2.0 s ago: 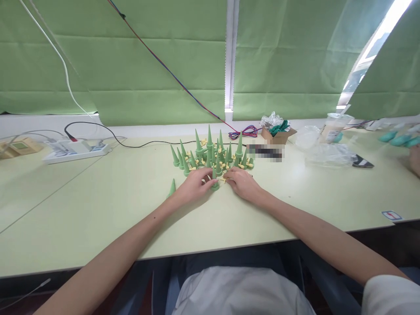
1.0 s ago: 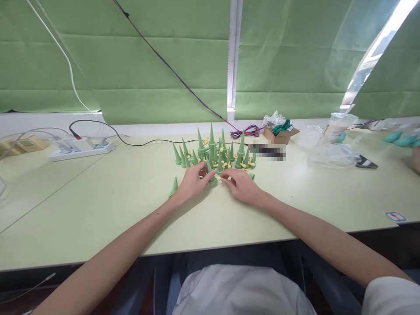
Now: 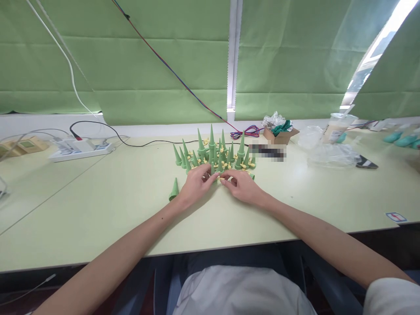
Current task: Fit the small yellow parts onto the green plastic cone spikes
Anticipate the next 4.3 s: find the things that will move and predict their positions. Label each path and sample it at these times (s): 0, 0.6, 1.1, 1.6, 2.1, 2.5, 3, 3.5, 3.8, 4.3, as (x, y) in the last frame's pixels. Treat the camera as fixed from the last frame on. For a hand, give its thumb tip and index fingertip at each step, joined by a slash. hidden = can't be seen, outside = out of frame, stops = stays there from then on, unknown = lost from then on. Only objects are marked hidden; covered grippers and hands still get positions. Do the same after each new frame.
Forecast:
green plastic cone spike: (213, 174) (217, 177) (219, 174) (218, 176) (221, 181) (221, 175) (221, 178) (221, 178) (222, 177) (224, 173)
small yellow valve: (220, 179) (222, 178) (226, 173) (224, 172) (226, 174) (228, 172) (227, 174) (226, 177) (227, 176) (228, 168)
left hand: (218, 173)/(207, 181) (221, 176)/(216, 181) (211, 169)/(220, 171) (220, 169)/(215, 184) (224, 180)/(212, 185) (225, 179)/(215, 180) (221, 171)/(222, 185) (224, 183)/(216, 190) (223, 183)/(221, 188) (222, 170)/(220, 186)
right hand: (222, 181)/(220, 182) (224, 177)/(230, 188) (226, 171)/(229, 184) (226, 171)/(228, 178) (227, 170)/(233, 183) (228, 168)/(234, 183) (228, 172)/(232, 182) (227, 175)/(237, 185) (227, 173)/(237, 185) (229, 167)/(232, 178)

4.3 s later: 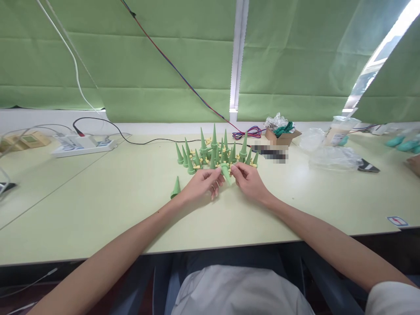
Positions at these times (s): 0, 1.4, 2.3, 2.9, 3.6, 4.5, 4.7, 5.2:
green plastic cone spike: (226, 172) (225, 173) (224, 177) stops
small yellow valve: (230, 168) (231, 168) (229, 176) stops
left hand: (224, 169)/(222, 185) (225, 174)/(221, 176) (227, 180)/(220, 185) (225, 182)/(221, 189) (227, 182)/(224, 189) (228, 180)/(217, 190) (226, 182)/(217, 192) (229, 181)/(220, 190)
right hand: (231, 167)/(234, 178) (232, 167)/(236, 180) (228, 172)/(238, 183) (229, 172)/(239, 184) (228, 177)/(239, 187) (230, 173)/(241, 183) stops

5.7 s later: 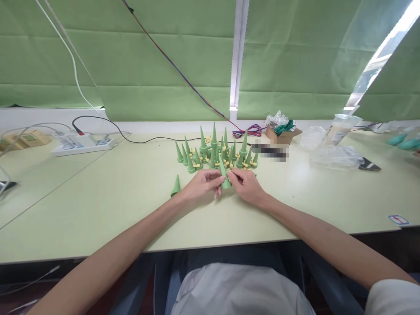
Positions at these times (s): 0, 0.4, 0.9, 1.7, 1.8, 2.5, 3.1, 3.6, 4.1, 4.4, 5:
small yellow valve: hidden hidden hidden hidden hidden hidden hidden (234, 170) (225, 174) (226, 173) (225, 170)
left hand: (229, 179)/(223, 185) (227, 172)/(223, 186) (227, 173)/(224, 187) (228, 174)/(223, 188) (228, 175)/(223, 187) (223, 175)/(217, 181) (222, 172)/(216, 169) (228, 186)/(227, 189) (226, 183)/(222, 184) (226, 181)/(225, 181) (223, 172)/(224, 178)
right hand: (228, 173)/(240, 183) (221, 183)/(234, 187) (222, 186)/(233, 189) (222, 187)/(232, 189) (220, 188)/(232, 190) (238, 169)/(237, 168) (236, 173)/(235, 173) (234, 172)/(233, 174) (227, 177)/(227, 177) (228, 175)/(229, 172) (228, 171)/(226, 171)

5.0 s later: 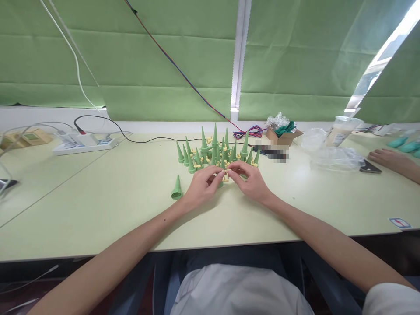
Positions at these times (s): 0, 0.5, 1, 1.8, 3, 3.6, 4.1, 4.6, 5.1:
green plastic cone spike: (220, 182) (220, 182) (220, 182) (215, 172) (218, 174) stops
left hand: (224, 173)/(225, 179) (224, 170)/(222, 180) (221, 170)/(216, 165) (222, 170)/(219, 175) (224, 172)/(223, 174) (225, 172)/(223, 175) (225, 173)/(223, 175) (224, 171)/(221, 173) (226, 174)/(224, 176)
right hand: (229, 172)/(227, 172) (227, 174)/(227, 173) (233, 166)/(233, 168) (231, 170)/(230, 172) (227, 172)/(230, 179) (228, 168)/(230, 178) (227, 172)/(231, 181) (226, 173)/(227, 173) (228, 169)/(233, 183)

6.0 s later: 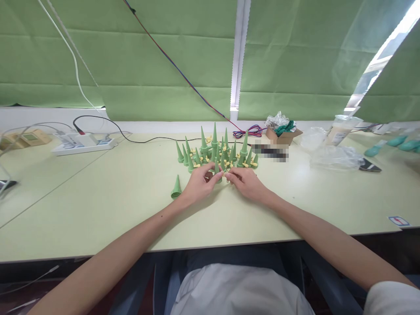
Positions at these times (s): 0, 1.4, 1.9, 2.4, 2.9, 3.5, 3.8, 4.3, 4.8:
green plastic cone spike: (218, 173) (218, 173) (218, 173) (219, 173) (220, 174) (218, 170) (189, 155) (181, 159) (182, 161)
left hand: (224, 173)/(222, 175) (224, 173)/(222, 176) (224, 173)/(223, 175) (224, 174)/(223, 177) (224, 176)/(223, 178) (220, 172)/(218, 175) (194, 154)/(189, 157) (188, 159)/(182, 161) (185, 159)/(179, 164)
right hand: (225, 173)/(232, 184) (225, 179)/(229, 180) (225, 178)/(229, 181) (225, 180)/(228, 180) (227, 178)/(230, 184) (224, 178)/(227, 182) (224, 182)/(225, 186) stops

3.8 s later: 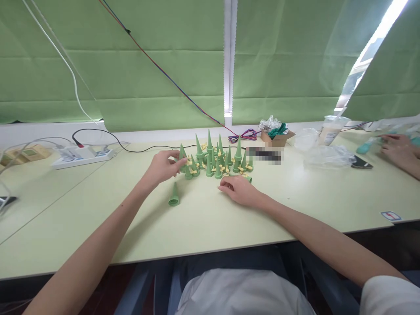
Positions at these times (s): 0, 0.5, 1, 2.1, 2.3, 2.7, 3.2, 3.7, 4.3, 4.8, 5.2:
green plastic cone spike: (174, 196) (174, 196) (174, 196) (174, 198) (172, 199) (201, 179) (209, 183) stops
green plastic cone spike: (247, 179) (247, 179) (247, 179) (247, 179) (247, 179) (242, 177) (236, 175) (243, 180) hidden hidden hidden
left hand: (190, 161)/(186, 164) (185, 166)/(179, 168) (183, 166)/(177, 171) (178, 189)/(167, 190) (176, 190)/(168, 189) (204, 167)/(200, 173) (214, 176)/(209, 181) (214, 178)/(209, 183) (215, 179)/(208, 184) (215, 181)/(209, 186) (217, 182)/(213, 186)
right hand: (221, 187)/(222, 191) (221, 188)/(223, 193) (221, 189)/(224, 194) (222, 189)/(224, 194) (221, 189)/(223, 194) (233, 175)/(232, 174) (241, 179)/(237, 176) (241, 172)/(240, 170) (236, 168)/(237, 169) (237, 166)/(238, 167) (232, 180)/(227, 177)

